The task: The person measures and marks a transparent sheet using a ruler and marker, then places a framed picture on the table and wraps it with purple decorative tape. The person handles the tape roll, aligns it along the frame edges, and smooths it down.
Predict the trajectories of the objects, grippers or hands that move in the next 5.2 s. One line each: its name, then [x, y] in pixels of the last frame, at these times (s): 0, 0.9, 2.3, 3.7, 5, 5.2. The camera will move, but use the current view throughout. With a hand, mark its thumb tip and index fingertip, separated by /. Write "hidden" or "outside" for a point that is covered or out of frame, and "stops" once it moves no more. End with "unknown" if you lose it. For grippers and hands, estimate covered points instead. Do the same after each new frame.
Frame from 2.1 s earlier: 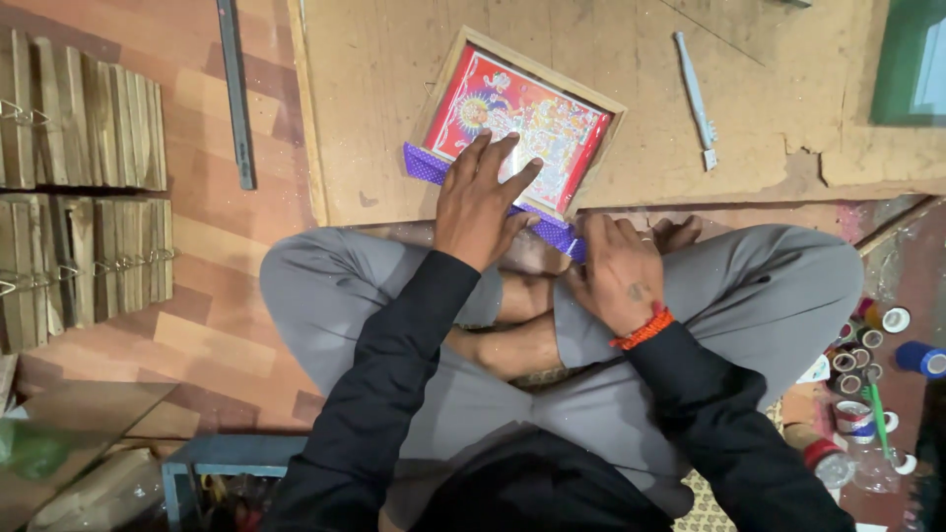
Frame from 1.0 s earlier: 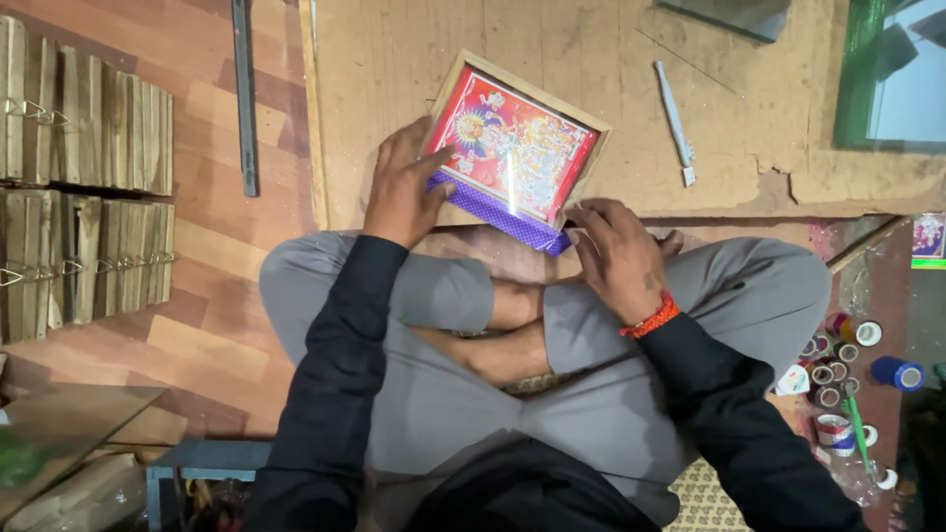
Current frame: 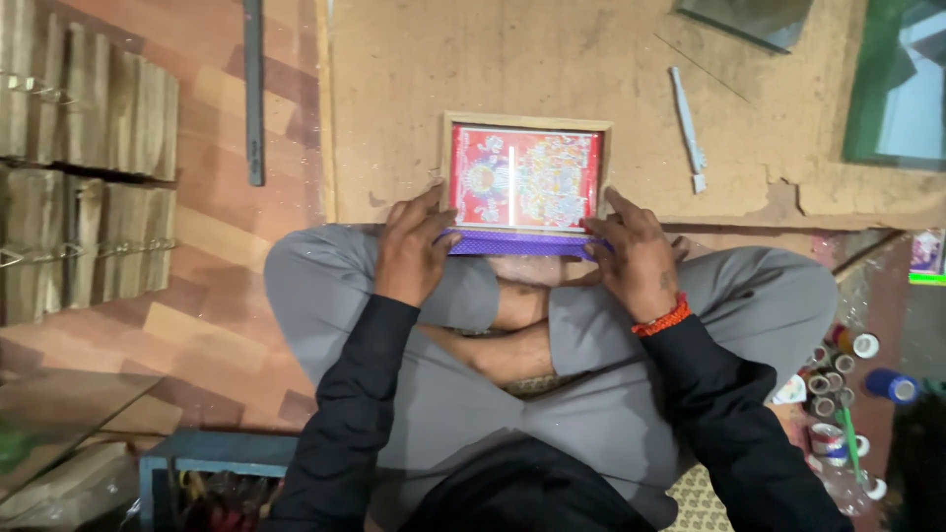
wooden framed deity picture: [526, 180] [524, 178] [532, 177] [530, 181] [585, 265] [580, 270]
purple dotted tape roll: [590, 253] hidden [580, 254] [580, 254] [596, 156] [557, 182]
left hand: [453, 239]/[452, 211] [451, 241]/[450, 216] [437, 239]/[454, 218] [437, 229]/[444, 209] [562, 154]/[544, 168] [545, 197]/[534, 187]
right hand: [593, 250]/[589, 221] [590, 251]/[576, 223] [459, 239]/[449, 189] [454, 238]/[455, 200] [633, 294]/[648, 269] [628, 304]/[640, 277]

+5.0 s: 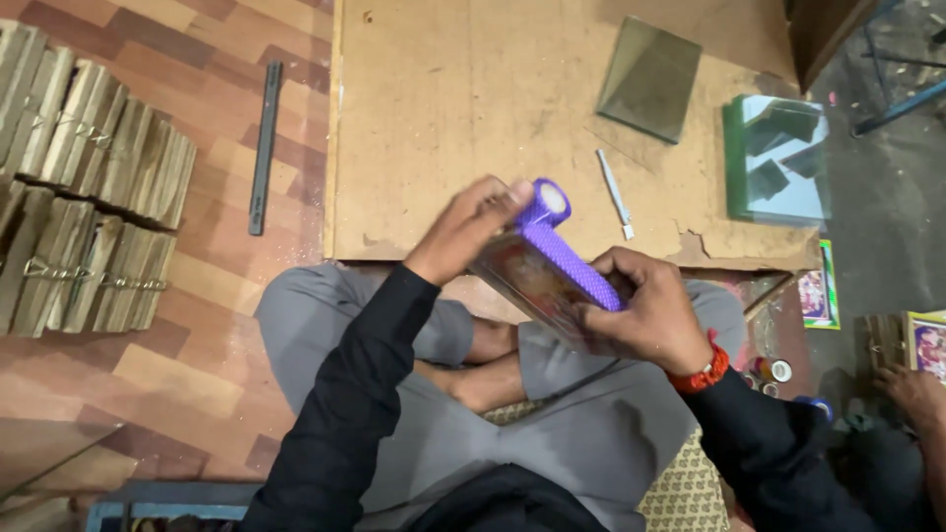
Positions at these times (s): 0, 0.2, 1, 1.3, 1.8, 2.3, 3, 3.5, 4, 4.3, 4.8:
wooden framed deity picture: [544, 284] [541, 288] [539, 311] [554, 313] [576, 323] [555, 310] [529, 304] [533, 299] [531, 294] [551, 287] [585, 293]
purple dotted tape roll: [547, 202] [519, 222] [441, 259] [455, 264] [448, 261] [443, 250] [427, 251] [428, 250] [420, 243] [416, 199] [468, 157]
left hand: [522, 197]/[509, 211] [511, 228]/[502, 225] [506, 310]/[437, 227] [529, 308]/[453, 229] [516, 302]/[442, 232] [502, 291]/[433, 226] [457, 285]/[438, 236] [457, 282]/[447, 238] [454, 274]/[436, 228] [491, 265]/[424, 177] [502, 182]/[470, 127]
right hand: [583, 307]/[592, 286] [580, 316]/[586, 293] [581, 333]/[586, 308] [552, 328]/[562, 278] [523, 305]/[520, 269] [627, 340]/[639, 326] [619, 346]/[640, 311] [621, 343]/[667, 347] [623, 329]/[657, 307] [603, 366]/[638, 290] [597, 302]/[615, 282]

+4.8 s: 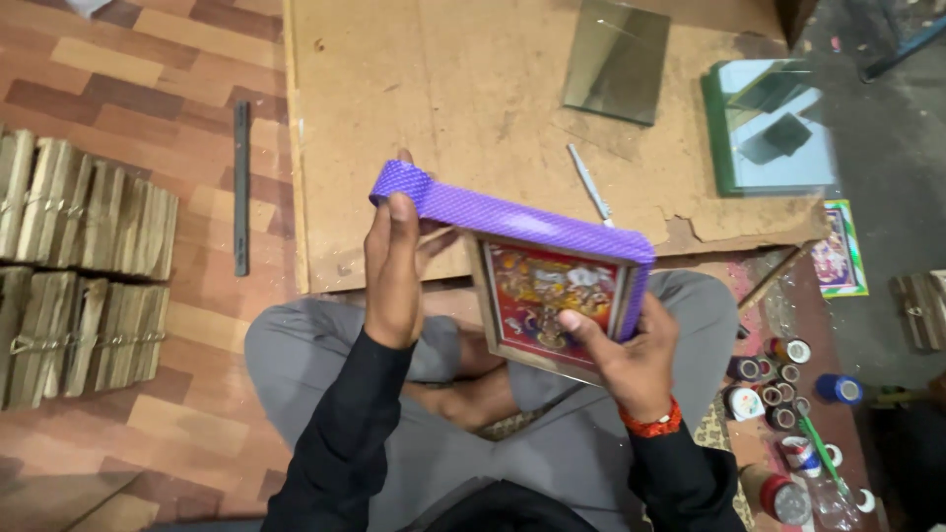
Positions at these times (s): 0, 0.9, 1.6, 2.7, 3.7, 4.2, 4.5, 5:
wooden framed deity picture: [554, 303] [538, 308] [518, 323] [440, 216] [446, 210] [437, 213] [444, 219] [473, 230]
purple dotted tape roll: [401, 186] [408, 210] [425, 232] [308, 184] [326, 182] [350, 186] [353, 190] [364, 182]
left hand: [434, 209]/[406, 151] [484, 228]/[397, 170] [492, 245]/[418, 191] [393, 179]/[292, 143] [397, 173]/[316, 150] [383, 193]/[343, 161] [403, 200]/[344, 163] [425, 201]/[356, 146]
right hand: [566, 312]/[585, 288] [551, 325]/[575, 294] [607, 313]/[587, 262] [461, 211]/[484, 191] [496, 233]/[472, 175] [417, 216]/[401, 173] [402, 210]/[387, 180] [537, 239]/[550, 220]

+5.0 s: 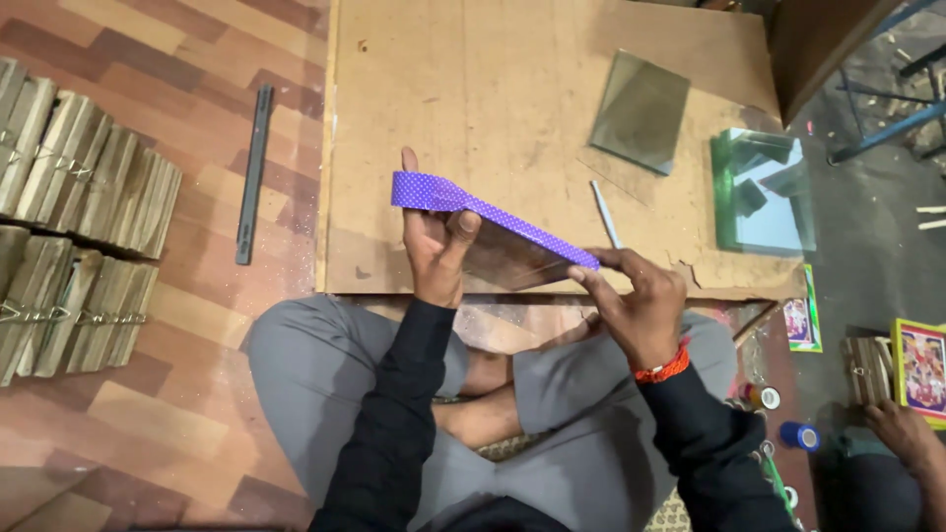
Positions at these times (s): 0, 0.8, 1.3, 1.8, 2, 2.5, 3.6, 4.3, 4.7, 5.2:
wooden framed deity picture: [514, 251] [479, 326] [487, 332] [494, 332] [488, 332] [486, 331] [471, 356] [504, 355] [486, 357] [493, 354]
purple dotted tape roll: [415, 191] [364, 236] [380, 255] [389, 256] [391, 253] [394, 253] [367, 310] [375, 307] [380, 310] [381, 319]
left hand: [478, 218]/[407, 154] [377, 247]/[377, 229] [417, 265]/[383, 228] [427, 265]/[389, 229] [428, 264]/[393, 226] [421, 263]/[399, 224] [429, 316]/[371, 273] [418, 307]/[376, 276] [422, 309]/[378, 278] [414, 329]/[374, 289]
right hand: [572, 268]/[586, 252] [528, 331]/[534, 315] [538, 336]/[544, 320] [584, 298]/[568, 301] [572, 323]/[556, 299] [446, 291]/[442, 259] [472, 322]/[492, 322] [441, 378]/[433, 310] [553, 384]/[556, 336] [435, 341]/[430, 313]

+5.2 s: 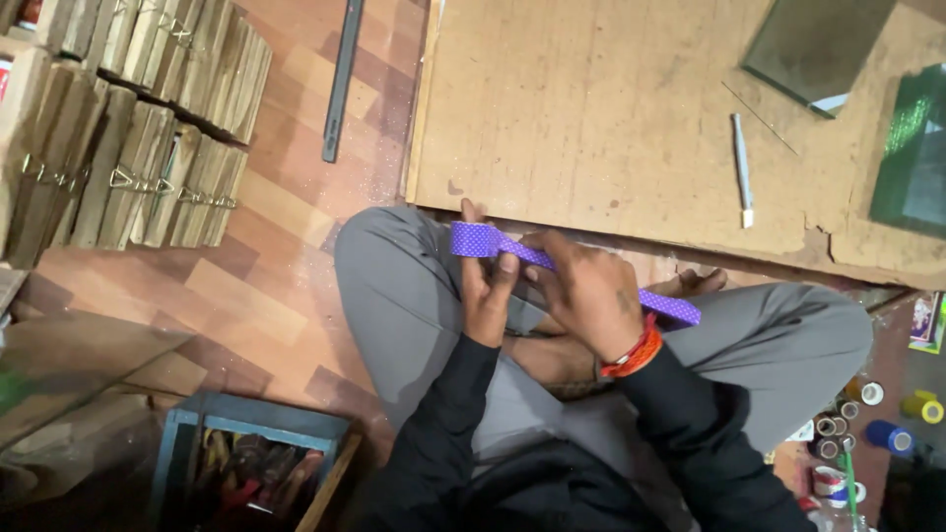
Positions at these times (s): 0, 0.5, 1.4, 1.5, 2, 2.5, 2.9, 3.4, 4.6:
wooden framed deity picture: [591, 296] [600, 293] [585, 289] [588, 289] [593, 279] [598, 279] [618, 280] [611, 281] [591, 308]
purple dotted tape roll: [473, 239] [480, 243] [665, 246] [663, 240] [503, 162] [512, 170] [546, 175] [544, 161] [483, 205]
left hand: [510, 256]/[466, 206] [519, 265]/[473, 207] [669, 309]/[658, 243] [660, 297]/[653, 232] [561, 201]/[506, 125] [572, 202]/[515, 130] [603, 202]/[549, 130] [599, 188]/[545, 116] [549, 228]/[485, 160]
right hand: [532, 272]/[530, 241] [539, 278]/[529, 242] [622, 314]/[630, 288] [625, 301]/[632, 278] [636, 291]/[643, 270] [644, 294]/[650, 276] [718, 257]/[706, 242] [688, 290]/[672, 223] [608, 285]/[611, 258]

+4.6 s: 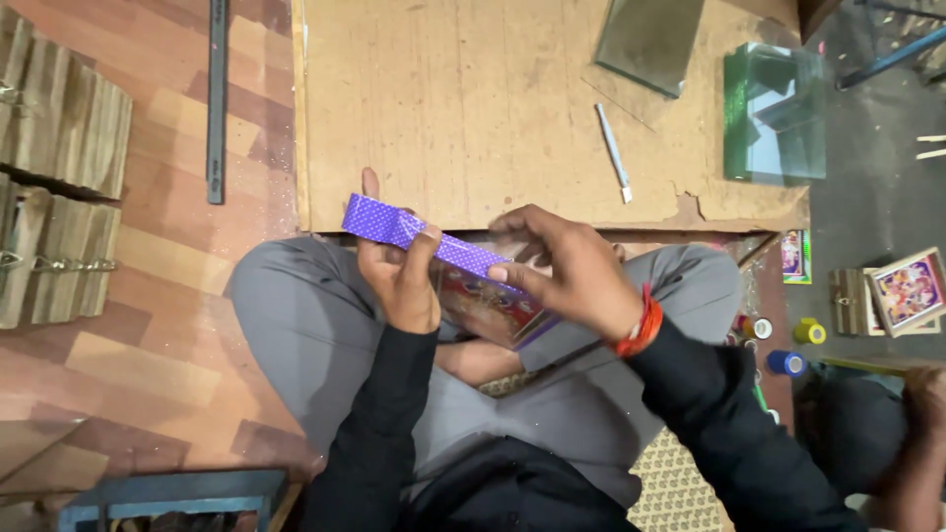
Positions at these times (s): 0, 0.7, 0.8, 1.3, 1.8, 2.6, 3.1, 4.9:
wooden framed deity picture: [491, 299] [478, 291] [482, 294] [479, 284] [471, 272] [483, 298] [396, 205] hidden
purple dotted tape roll: [371, 219] [355, 222] [355, 222] [358, 235] [351, 228] [364, 246] [218, 174] hidden
left hand: [438, 230]/[366, 175] [423, 237]/[353, 188] [420, 238]/[352, 190] [417, 254]/[351, 204] [409, 246]/[347, 195] [422, 256]/[359, 210] [305, 176]/[207, 128] unknown
right hand: [499, 274]/[499, 248] [548, 323]/[530, 272] [559, 331]/[553, 286] [558, 323]/[569, 302] [439, 283]/[442, 245] [607, 275]/[613, 245] [638, 36]/[639, 16] unknown

